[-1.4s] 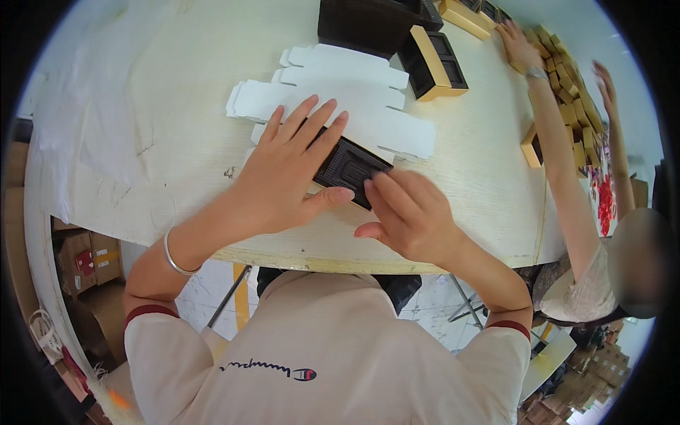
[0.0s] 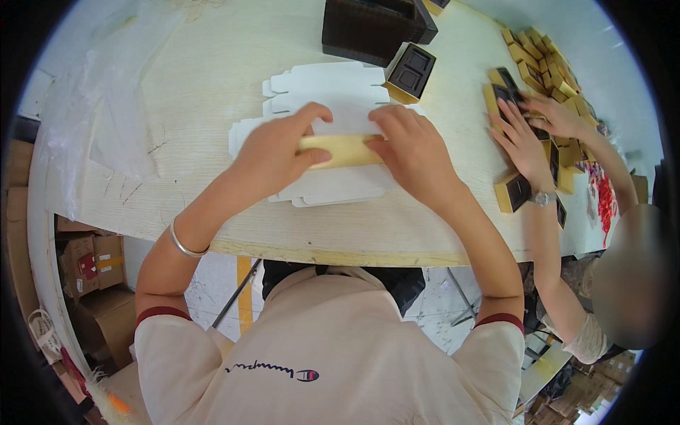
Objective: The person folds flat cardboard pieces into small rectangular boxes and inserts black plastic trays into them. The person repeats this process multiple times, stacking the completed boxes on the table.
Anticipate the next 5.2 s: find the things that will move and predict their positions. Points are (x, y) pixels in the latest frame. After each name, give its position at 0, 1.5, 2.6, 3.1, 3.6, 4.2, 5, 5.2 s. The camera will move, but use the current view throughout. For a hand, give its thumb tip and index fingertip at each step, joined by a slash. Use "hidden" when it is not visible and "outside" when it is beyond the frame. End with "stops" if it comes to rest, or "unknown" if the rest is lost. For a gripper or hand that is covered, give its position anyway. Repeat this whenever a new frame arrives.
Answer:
gold and white folding cardboard box: (342, 143) (324, 161) (341, 136) (335, 145) (332, 144) (336, 141) (337, 131) (338, 127)
left hand: (320, 156)/(321, 135) (331, 137)/(330, 113) (321, 128)/(317, 116) (314, 131)/(308, 122) (306, 144)/(332, 128) (333, 198)/(333, 178) (337, 180)/(331, 164) (341, 173)/(335, 142)
right hand: (372, 151)/(371, 138) (393, 200)/(385, 188) (363, 153)/(367, 154) (374, 165)/(371, 161) (348, 198)/(338, 189) (350, 187)/(338, 151) (352, 185)/(350, 158) (354, 174)/(355, 147)

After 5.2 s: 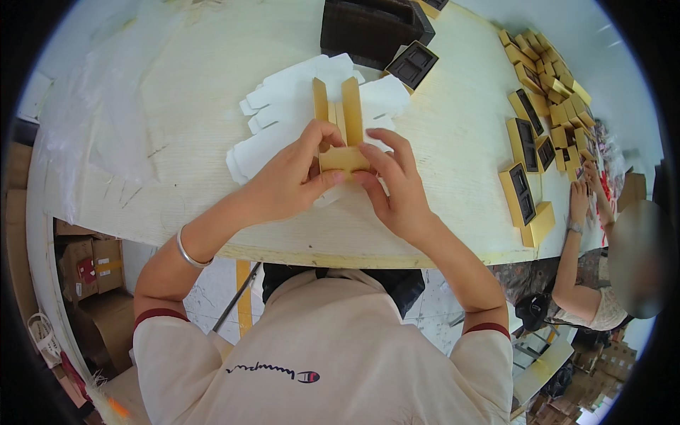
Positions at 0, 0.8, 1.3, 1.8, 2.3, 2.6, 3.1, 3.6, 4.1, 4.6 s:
gold and white folding cardboard box: (339, 130) (351, 135) (339, 149) (333, 133) (335, 133) (329, 133) (325, 118) (316, 93) (323, 103) (328, 99)
left hand: (342, 176)/(336, 145) (302, 161)/(317, 147) (325, 202)/(328, 166) (346, 192)/(342, 174) (338, 179)/(335, 172) (329, 173)/(330, 171) (325, 158)/(331, 124) (318, 149)/(321, 145) (313, 134)/(318, 102) (320, 144)/(320, 132)
right hand: (355, 177)/(357, 150) (394, 141)/(397, 128) (392, 178)/(367, 158) (360, 176)/(363, 171) (357, 185)/(352, 169) (361, 201)/(340, 178) (347, 155)/(350, 137) (348, 148)/(345, 128) (338, 147)/(336, 133) (339, 145)/(332, 136)

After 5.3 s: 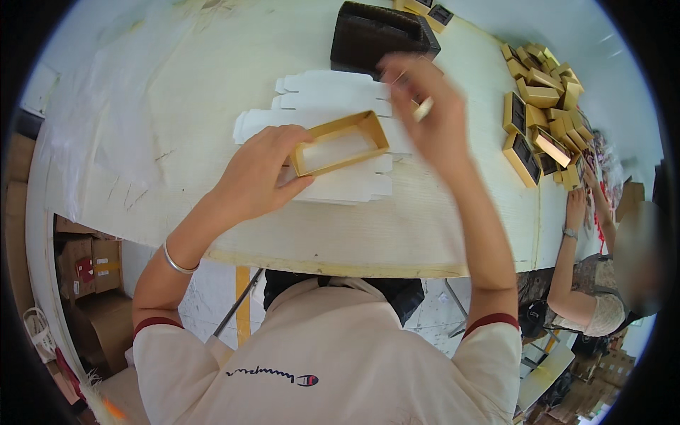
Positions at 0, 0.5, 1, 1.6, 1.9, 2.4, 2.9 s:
gold and white folding cardboard box: (339, 143) (339, 157) (336, 161) (351, 174) (353, 177) (350, 163) (346, 170)
black plastic tray: hidden (397, 20) (400, 156) (366, 162) (362, 166) (396, 158) (353, 163)
left hand: (306, 178)/(309, 141) (307, 179)/(314, 116) (313, 183)/(324, 123) (322, 180)/(344, 116) (315, 178)/(346, 122) (310, 180)/(346, 127) (342, 195)/(347, 124)
right hand: (381, 97)/(383, 77) (416, 39)/(420, 34) (439, 115)/(433, 144) (405, 204)/(392, 161) (404, 200)/(388, 162) (436, 185)/(413, 152) (395, 197)/(373, 168)

